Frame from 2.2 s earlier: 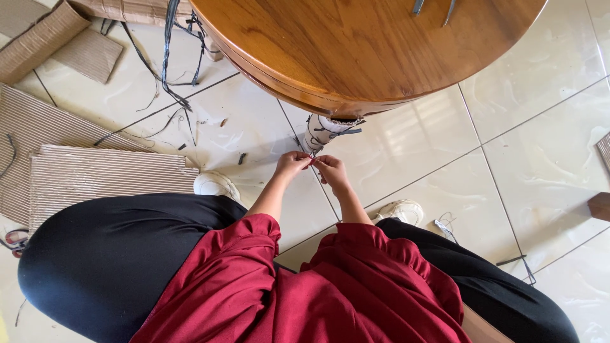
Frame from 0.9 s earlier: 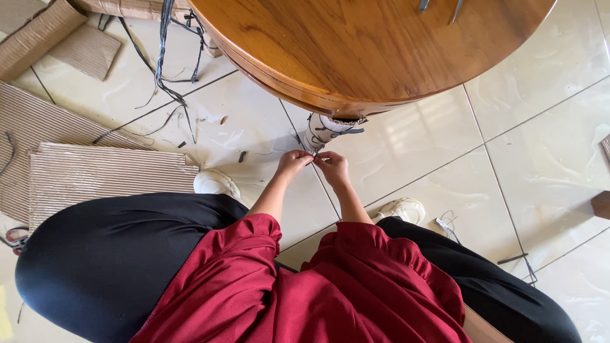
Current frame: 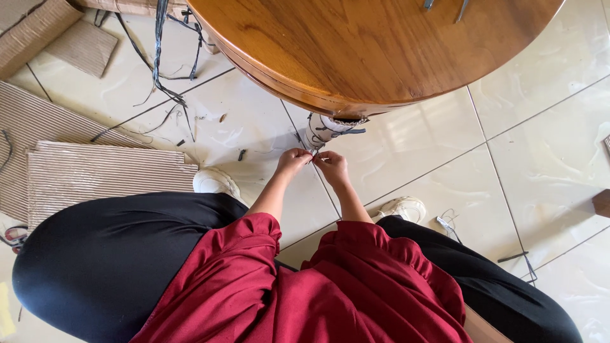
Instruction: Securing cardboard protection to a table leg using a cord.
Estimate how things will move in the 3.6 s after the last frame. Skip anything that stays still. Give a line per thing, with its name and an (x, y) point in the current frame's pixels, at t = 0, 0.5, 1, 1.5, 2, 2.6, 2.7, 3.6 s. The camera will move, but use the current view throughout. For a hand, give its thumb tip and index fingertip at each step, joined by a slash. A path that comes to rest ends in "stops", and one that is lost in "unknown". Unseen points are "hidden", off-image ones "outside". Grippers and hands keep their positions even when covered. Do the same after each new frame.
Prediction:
right hand: (313, 160)/(315, 158) (316, 159)/(318, 157) (315, 160)/(317, 160) (315, 162)/(316, 160) (315, 162)/(315, 161) (314, 158)/(316, 159) (314, 158)/(316, 159) (331, 146)/(330, 148)

